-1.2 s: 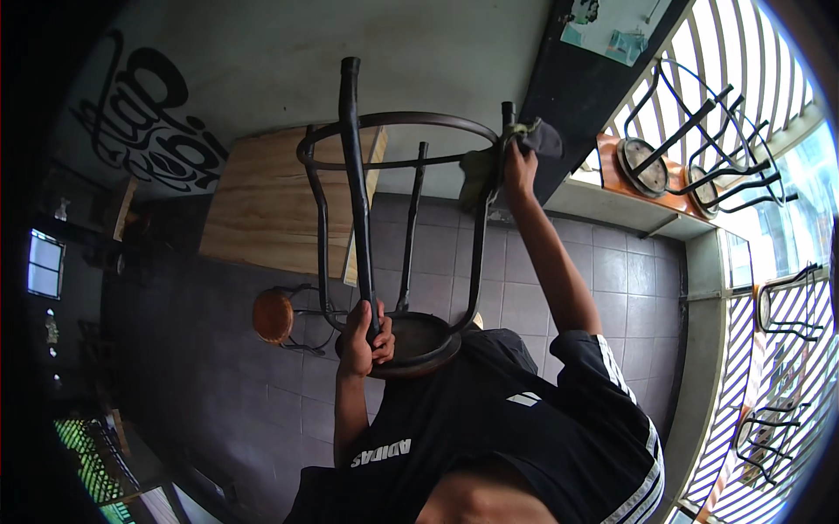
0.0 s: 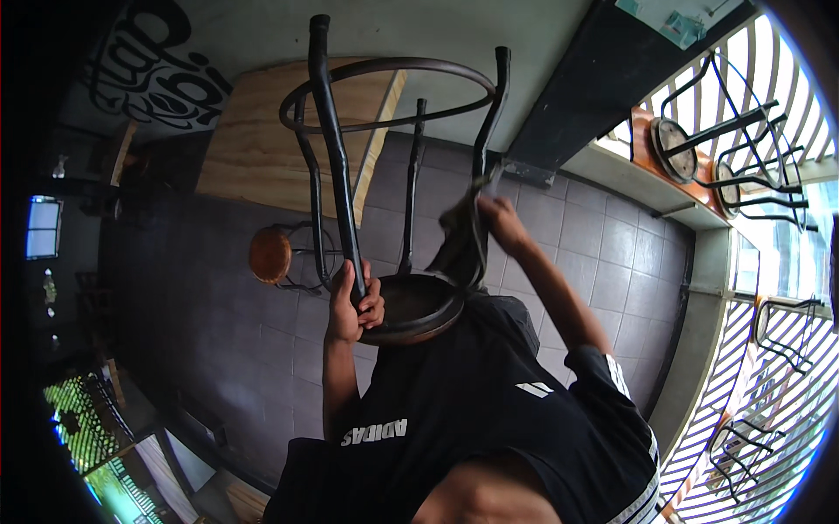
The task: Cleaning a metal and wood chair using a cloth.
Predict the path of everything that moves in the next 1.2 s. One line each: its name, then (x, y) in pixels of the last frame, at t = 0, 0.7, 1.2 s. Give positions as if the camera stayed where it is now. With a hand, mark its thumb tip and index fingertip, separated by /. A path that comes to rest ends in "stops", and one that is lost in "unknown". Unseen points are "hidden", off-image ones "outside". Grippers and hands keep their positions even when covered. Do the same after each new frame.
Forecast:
black metal stool with round wooden seat: (393, 207) (367, 223) (350, 224)
dark gray cloth: (464, 229) (461, 271) (409, 299)
left hand: (342, 262)/(367, 279) (320, 257)/(343, 271) (328, 247)/(350, 265)
right hand: (479, 196)/(476, 203) (456, 290)/(463, 295) (414, 322)/(414, 315)

